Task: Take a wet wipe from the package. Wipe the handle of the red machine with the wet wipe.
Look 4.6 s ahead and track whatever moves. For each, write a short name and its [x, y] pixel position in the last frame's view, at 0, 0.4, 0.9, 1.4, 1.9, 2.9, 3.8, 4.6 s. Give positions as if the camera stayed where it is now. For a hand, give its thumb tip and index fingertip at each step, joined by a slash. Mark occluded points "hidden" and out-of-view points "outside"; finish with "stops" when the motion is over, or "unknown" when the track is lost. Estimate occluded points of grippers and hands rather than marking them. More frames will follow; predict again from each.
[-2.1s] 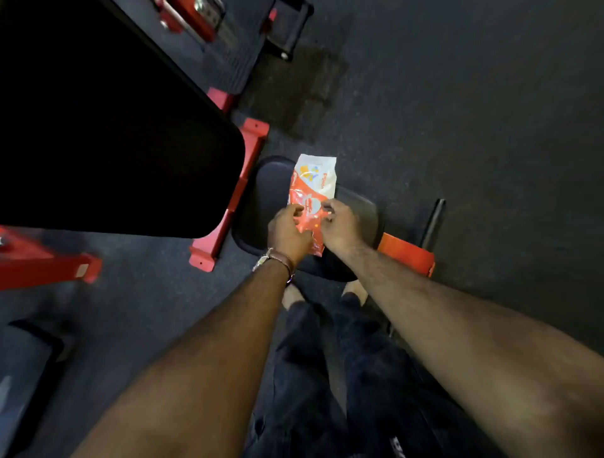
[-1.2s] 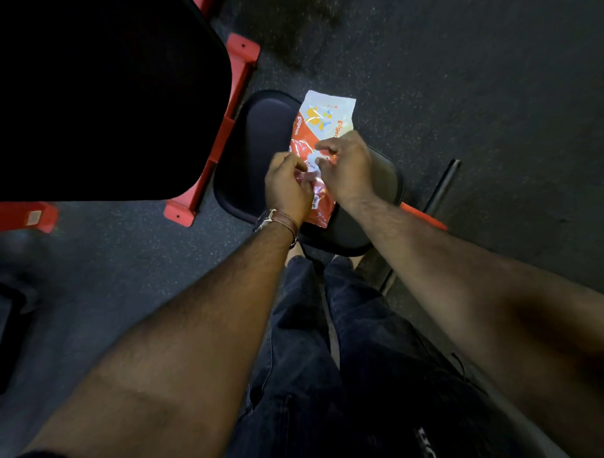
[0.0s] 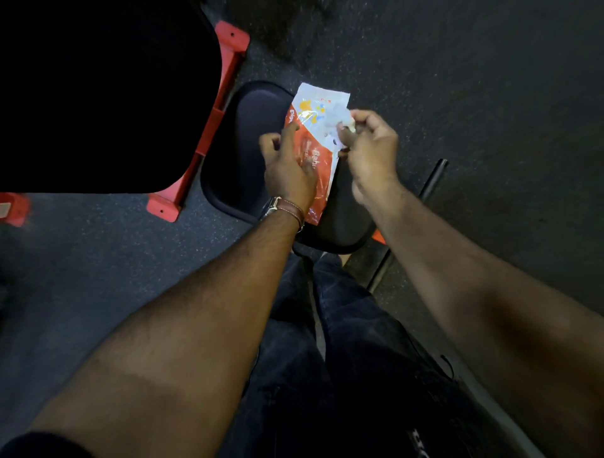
white wet wipe: [336, 126] [339, 136] [403, 73] hidden hidden hidden hidden hidden
left hand: [302, 164]/[299, 135] [320, 143]/[330, 145] [375, 99]/[385, 94] unknown
right hand: [338, 133]/[341, 122] [339, 143]/[339, 136] [428, 90]/[423, 75] unknown

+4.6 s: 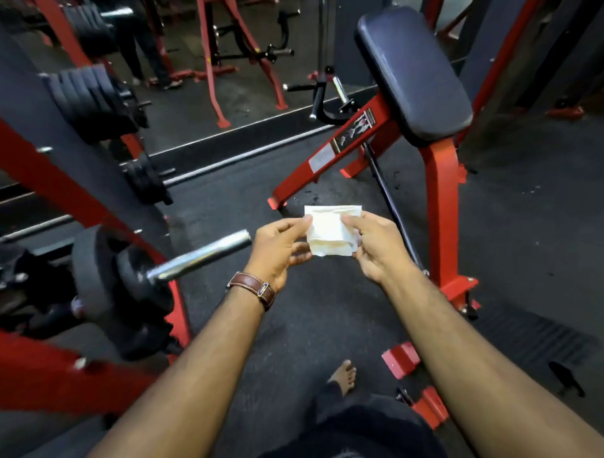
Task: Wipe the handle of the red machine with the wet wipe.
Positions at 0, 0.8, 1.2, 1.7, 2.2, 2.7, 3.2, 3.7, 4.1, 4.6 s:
white wet wipe: [332, 229] [316, 103] [307, 82] [309, 72] [311, 78] [310, 80] [311, 80] [308, 87] [308, 76] [307, 79]
left hand: [311, 218]/[313, 221] [305, 101]/[305, 100] [301, 79]/[304, 79] [302, 74]/[303, 73] [295, 84]/[300, 81] [292, 86]/[299, 85] stops
right hand: [341, 218]/[337, 215] [315, 102]/[315, 98] [303, 76]/[303, 74] [305, 72]/[305, 70] [310, 79]/[313, 79] [310, 81]/[311, 82] [308, 84]/[311, 81] [307, 89]/[306, 85] [307, 77]/[310, 77] [305, 80]/[308, 80]

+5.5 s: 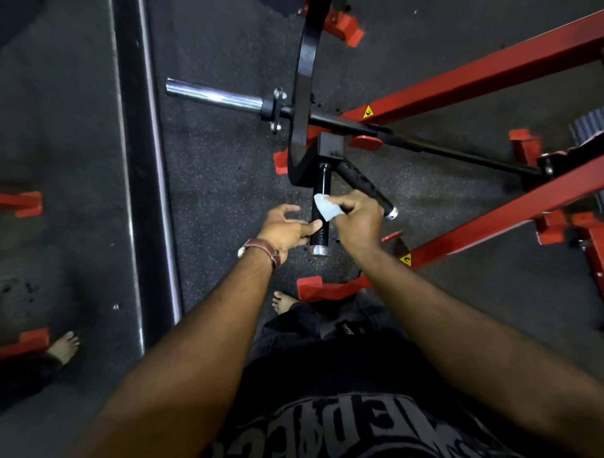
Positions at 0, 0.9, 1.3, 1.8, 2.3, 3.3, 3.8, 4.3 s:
white wet wipe: [327, 207] [320, 225] [342, 183] [329, 215] [326, 213] [313, 238] [331, 210] [338, 205]
left hand: [320, 226]/[304, 211] [314, 248]/[307, 212] [316, 245]/[308, 214] [315, 244]/[302, 219] [315, 244]/[312, 225] [310, 255]/[316, 231] [307, 253]/[309, 228] [309, 252]/[306, 226]
right hand: [329, 212]/[326, 202] [328, 226]/[318, 220] [332, 192]/[331, 187] [319, 211]/[309, 218] [329, 215]/[324, 209] [321, 234]/[310, 228] [325, 213]/[328, 212] [328, 207]/[318, 208]

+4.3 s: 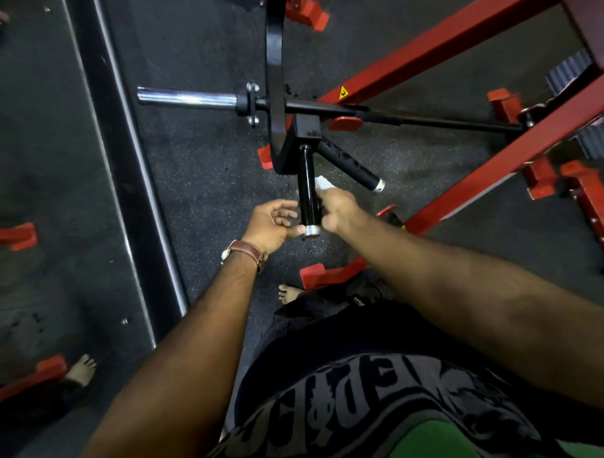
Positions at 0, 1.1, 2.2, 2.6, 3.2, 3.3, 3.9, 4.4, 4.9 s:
white wet wipe: [324, 184] [303, 231] [311, 237] [319, 253] [329, 232] [314, 231] [313, 205] [316, 188] [319, 190]
left hand: [301, 234]/[295, 210] [274, 188]/[299, 195] [283, 198]/[301, 208] [282, 200]/[298, 209] [282, 204]/[300, 210] [289, 208]/[302, 211] [301, 215]/[302, 209] [300, 212]/[300, 203] [299, 212]/[292, 203]
right hand: [315, 188]/[304, 190] [310, 233]/[299, 229] [325, 237]/[310, 227] [316, 241]/[306, 243] [329, 229]/[314, 235] [324, 222]/[307, 223] [320, 208]/[316, 208] [310, 185]/[316, 188] [308, 197]/[302, 190]

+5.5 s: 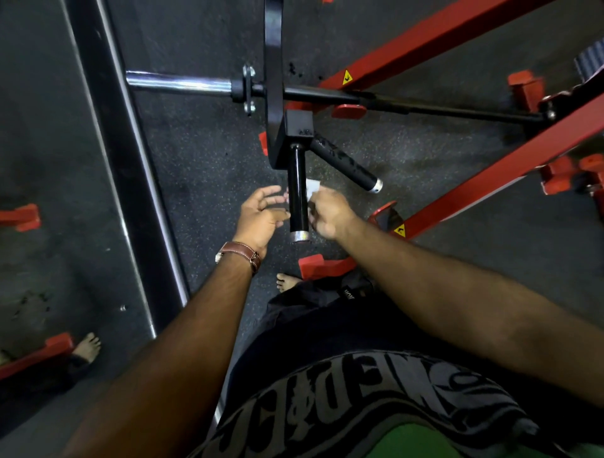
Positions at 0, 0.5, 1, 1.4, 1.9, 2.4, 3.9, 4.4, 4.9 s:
white wet wipe: [311, 189] [354, 156] [321, 131] [323, 137] [318, 152] [321, 149] [325, 143] [320, 135] [328, 148]
left hand: [284, 217]/[282, 193] [320, 181]/[322, 172] [344, 170]/[342, 165] [347, 169]/[345, 161] [350, 174]/[341, 160] [351, 173]/[335, 161] [350, 167]/[348, 171] [350, 166]/[352, 173] [347, 167]/[325, 149]
right hand: [301, 201]/[291, 193] [355, 153]/[352, 150] [316, 136]/[319, 134] [321, 141]/[325, 136] [320, 156]/[320, 157] [323, 147]/[317, 147] [323, 152]/[314, 160] [319, 147]/[314, 145] [337, 152]/[327, 148]

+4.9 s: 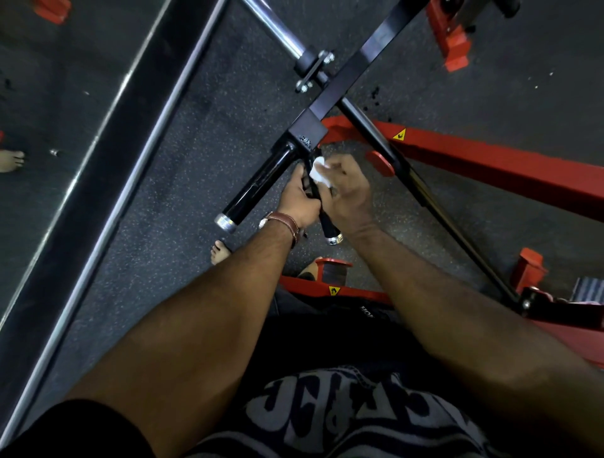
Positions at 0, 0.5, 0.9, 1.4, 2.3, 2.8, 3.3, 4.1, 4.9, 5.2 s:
white wet wipe: [320, 172] [318, 172] [311, 171] [305, 186] [330, 159] [327, 150] [313, 169] [317, 173] [332, 155] [335, 191]
left hand: [325, 201]/[321, 171] [324, 188]/[323, 176] [319, 203]/[317, 178] [311, 214]/[316, 196] [325, 215]/[327, 198] [325, 214]/[328, 216] [329, 231]/[330, 222] [334, 230]/[328, 225] [330, 227]/[327, 224] [330, 232]/[327, 235]
right hand: [324, 182]/[320, 171] [327, 173]/[320, 174] [315, 175]/[315, 173] [307, 185]/[315, 180] [325, 168]/[322, 165] [324, 165]/[318, 159] [311, 174]/[313, 173] [322, 177]/[315, 173] [325, 155]/[325, 160] [330, 193]/[323, 192]

